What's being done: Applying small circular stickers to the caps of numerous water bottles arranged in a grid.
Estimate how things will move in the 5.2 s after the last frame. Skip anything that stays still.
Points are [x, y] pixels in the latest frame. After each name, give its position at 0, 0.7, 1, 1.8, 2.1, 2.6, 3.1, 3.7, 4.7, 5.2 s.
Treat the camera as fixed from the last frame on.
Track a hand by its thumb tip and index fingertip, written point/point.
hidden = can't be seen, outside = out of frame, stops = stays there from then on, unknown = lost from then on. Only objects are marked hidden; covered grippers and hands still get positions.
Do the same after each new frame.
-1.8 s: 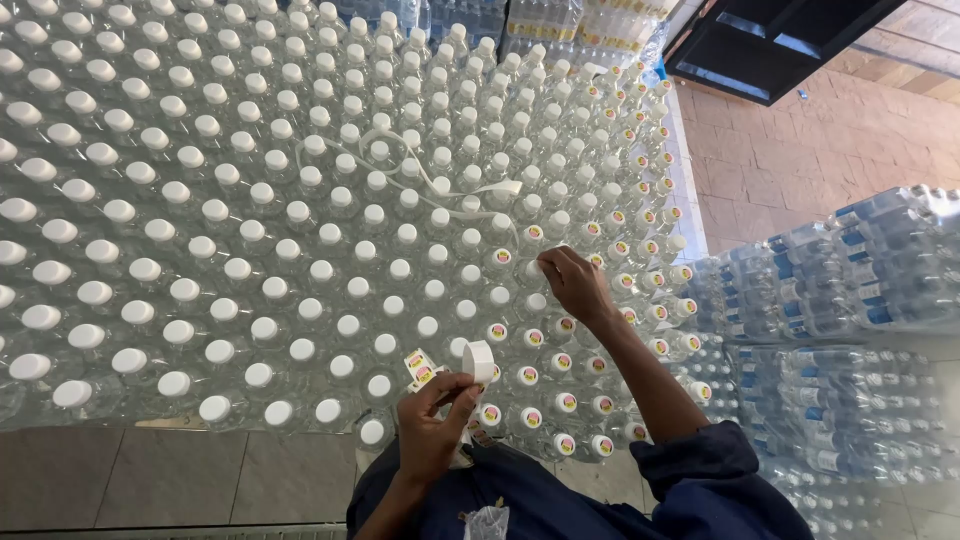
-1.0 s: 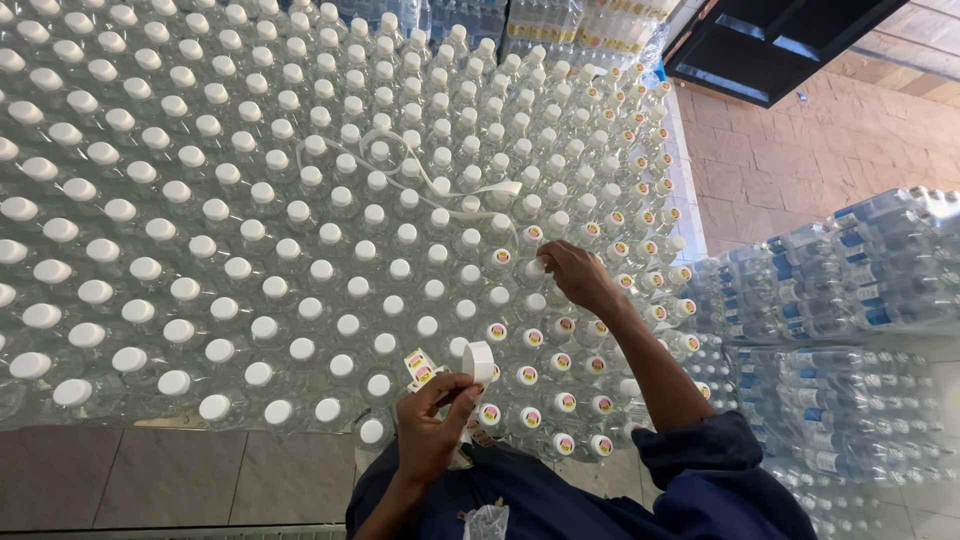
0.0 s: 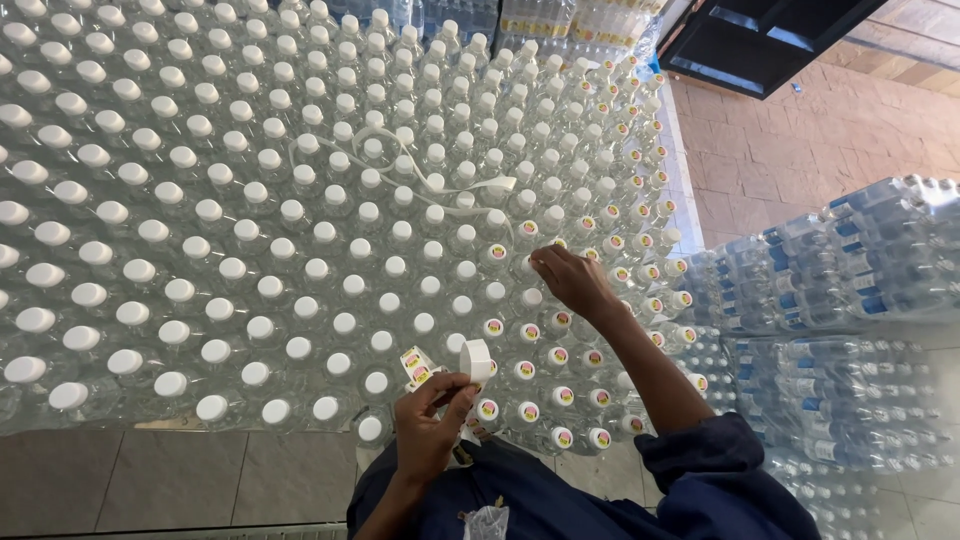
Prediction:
white backing strip of round stickers: [454, 372] [456, 374] [454, 373] [433, 379] [457, 371] [527, 376] [488, 452] [482, 447] [476, 431] [483, 425]
round pink and yellow sticker: hidden hidden hidden hidden hidden [573, 272] [562, 207] [560, 207] [555, 212] [553, 213]
left hand: [471, 391]/[471, 381] [472, 394]/[471, 384] [468, 392]/[468, 382] [460, 407]/[467, 399] [490, 398]/[491, 394] [556, 409]/[555, 406] [511, 466]/[500, 478] [487, 477]/[494, 519] [475, 485]/[486, 505] [483, 480]/[492, 497]
right hand: [536, 263]/[534, 261] [538, 271]/[541, 260] [541, 272]/[534, 266] [465, 405]/[466, 385] [498, 398]/[493, 387] [577, 273]/[570, 274] [560, 205]/[561, 203] [561, 205]/[558, 208] [554, 212]/[557, 213] [551, 223]/[550, 212]

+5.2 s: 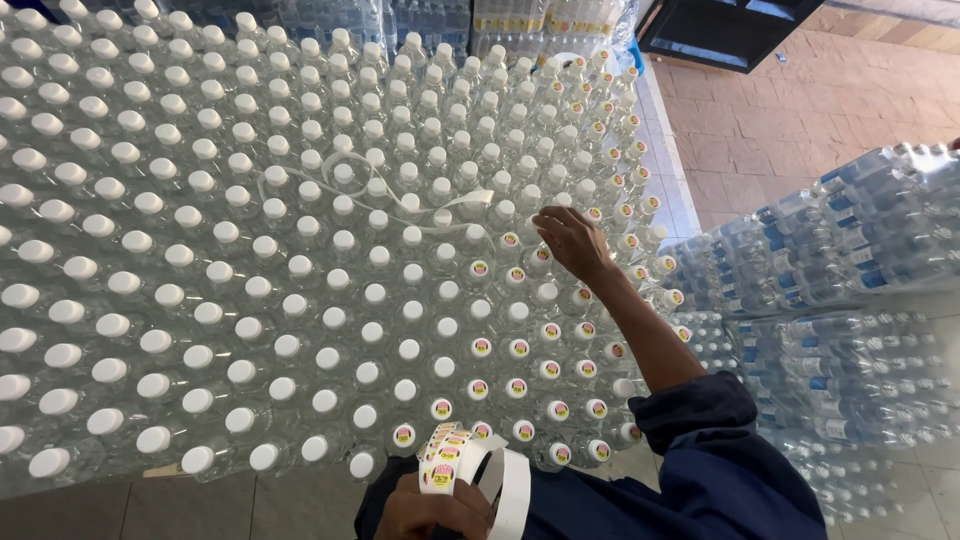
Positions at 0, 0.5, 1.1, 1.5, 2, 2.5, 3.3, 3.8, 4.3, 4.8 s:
white backing strip of round stickers: [471, 468] [462, 434] [462, 391] [457, 383] [452, 370] [463, 378] [464, 377] [460, 375] [465, 362] [455, 358]
round pink and yellow sticker: hidden hidden hidden hidden [491, 312] [574, 193] [565, 196] stops
left hand: [472, 532]/outside [484, 477]/[474, 469] [467, 369]/[465, 379] [481, 381]/[478, 374] [484, 383]/[486, 382] [494, 411]/[488, 410] [492, 413]/[488, 408] [488, 410]/[485, 405] [480, 361]/[478, 366] [487, 367]/[487, 365]
right hand: [537, 230]/[534, 220] [537, 229]/[536, 221] [523, 286]/[526, 287] [488, 381]/[481, 364] [505, 312]/[496, 313] [577, 190]/[574, 192] [567, 195]/[563, 193] [568, 210]/[561, 198] [552, 239]/[550, 238] [495, 368]/[488, 354]

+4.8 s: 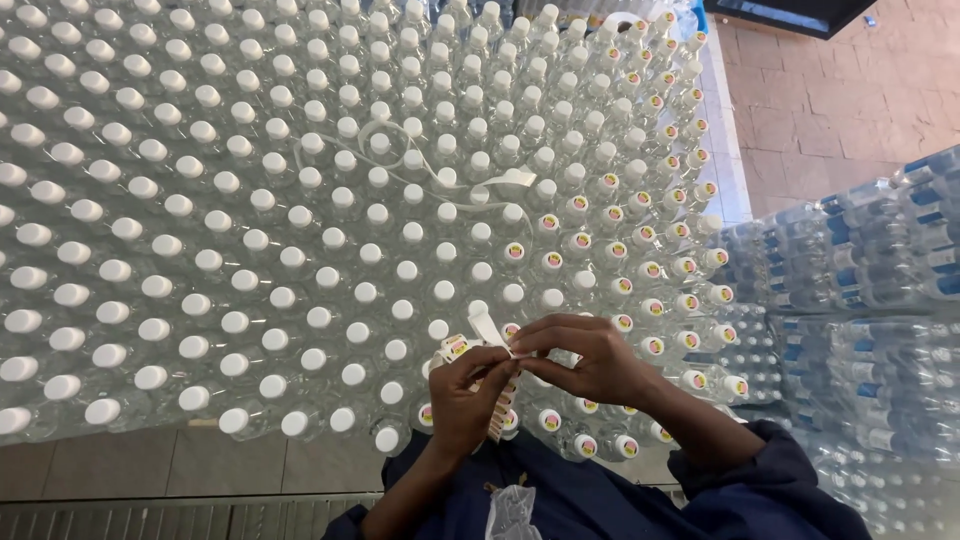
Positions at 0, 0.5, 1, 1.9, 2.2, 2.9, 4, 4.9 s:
white backing strip of round stickers: [480, 351] [495, 348] [487, 353] [484, 353] [481, 353] [481, 371] [491, 389] [481, 384]
round pink and yellow sticker: hidden [611, 212] [649, 164] [638, 166] stops
round pink and yellow sticker: hidden hidden hidden hidden hidden hidden [541, 393] [591, 276]
left hand: [513, 362]/[512, 360] [518, 378]/[518, 370] [510, 383]/[510, 374] [505, 382]/[505, 372] [503, 383]/[503, 375] [513, 393]/[511, 393] [528, 422]/[534, 417] [515, 426]/[511, 422]
right hand: [522, 366]/[515, 351] [614, 211]/[612, 207] [651, 161]/[648, 162] [640, 167]/[638, 167] [634, 175]/[632, 168] [567, 352]/[566, 347] [555, 400]/[545, 394] [592, 279]/[593, 277]

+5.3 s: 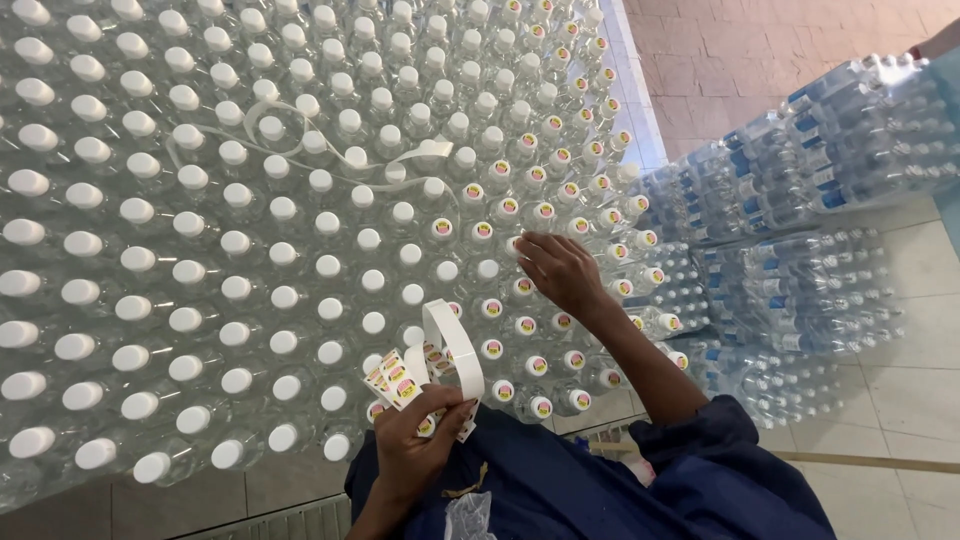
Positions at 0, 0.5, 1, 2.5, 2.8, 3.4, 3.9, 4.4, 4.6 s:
white backing strip of round stickers: [429, 366] [426, 346] [424, 357] [410, 361] [410, 361] [406, 360] [411, 354] [403, 370] [389, 383]
left hand: [467, 406]/[460, 398] [461, 369]/[457, 370] [464, 378]/[461, 371] [438, 388]/[431, 381] [440, 388]/[432, 378] [433, 387]/[430, 381] [447, 388]/[441, 370] [441, 391]/[443, 389] [415, 409]/[411, 402]
right hand: [520, 259]/[517, 246] [514, 340]/[512, 330] [474, 373]/[468, 363] [493, 270]/[493, 267] [490, 278]/[489, 272] [507, 275]/[509, 273] [452, 379]/[448, 360] [452, 387]/[449, 382] [458, 309]/[456, 307]

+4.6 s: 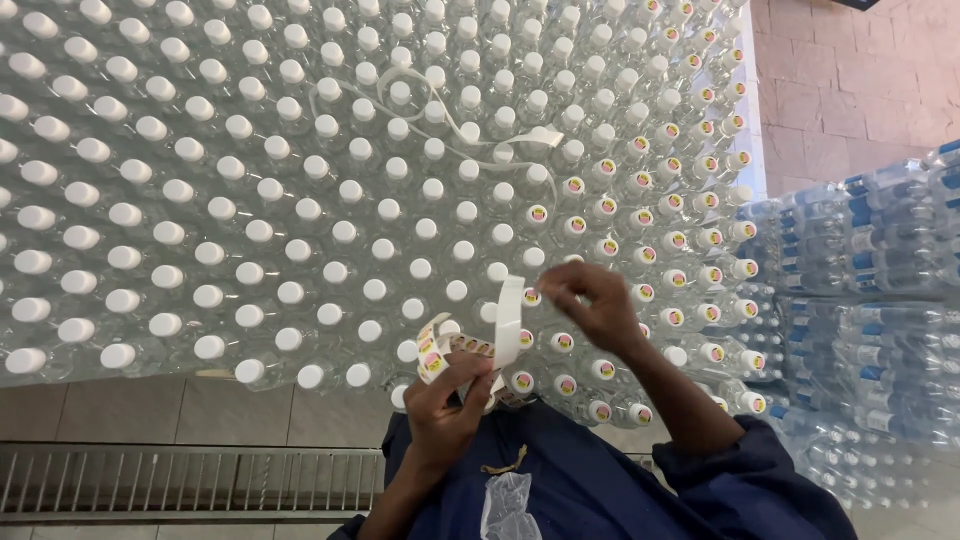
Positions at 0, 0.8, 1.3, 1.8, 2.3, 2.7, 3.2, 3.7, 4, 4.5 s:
white backing strip of round stickers: [471, 342] [452, 356] [458, 349] [455, 361] [442, 333] [428, 348] [383, 399] [350, 437] [423, 389] [420, 347]
round pink and yellow sticker: [538, 285] [540, 250] stops
round pink and yellow sticker: hidden hidden hidden hidden hidden [489, 334] [500, 260] [495, 265] stops
left hand: [490, 372]/[488, 364] [463, 400]/[456, 392] [474, 395]/[466, 387] [479, 404]/[471, 394] [471, 388]/[474, 371] [452, 396]/[452, 392] unknown
right hand: [546, 288]/[542, 287] [540, 251]/[541, 247] [537, 269]/[533, 257] [561, 260]/[564, 256] [478, 386]/[481, 370] [502, 334]/[497, 330] [499, 260]/[499, 257] [501, 278]/[494, 267] [515, 275]/[499, 274] [440, 381]/[445, 362]

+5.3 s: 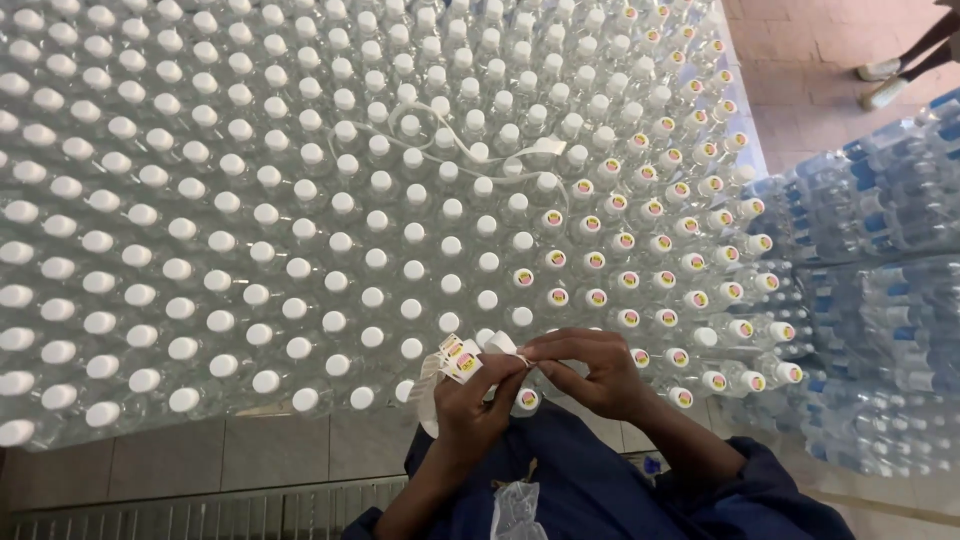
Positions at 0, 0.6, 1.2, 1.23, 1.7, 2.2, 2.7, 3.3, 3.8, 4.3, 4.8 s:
white backing strip of round stickers: [465, 361] [452, 470] [369, 474] [368, 474] [390, 443] [378, 435] [411, 370] [406, 370] [419, 396] [393, 412] [391, 400]
round pink and yellow sticker: [525, 359] [486, 297] [484, 297] stops
left hand: [521, 371]/[522, 367] [495, 536]/[491, 531] outside outside/[384, 539] [381, 481]/[377, 478] [406, 468]/[409, 458] [471, 369]/[472, 369] [467, 391]/[468, 385] [459, 422]/[457, 418] [431, 457]/[427, 452] [427, 443]/[430, 440]
right hand: [540, 365]/[525, 354] [488, 294]/[488, 293] [487, 300]/[484, 298] [487, 300]/[484, 299] [490, 308]/[478, 300] [489, 315]/[503, 307] [476, 392]/[479, 372] [472, 403]/[472, 376] [541, 319]/[537, 317] [524, 316]/[524, 315] [520, 322]/[521, 319]

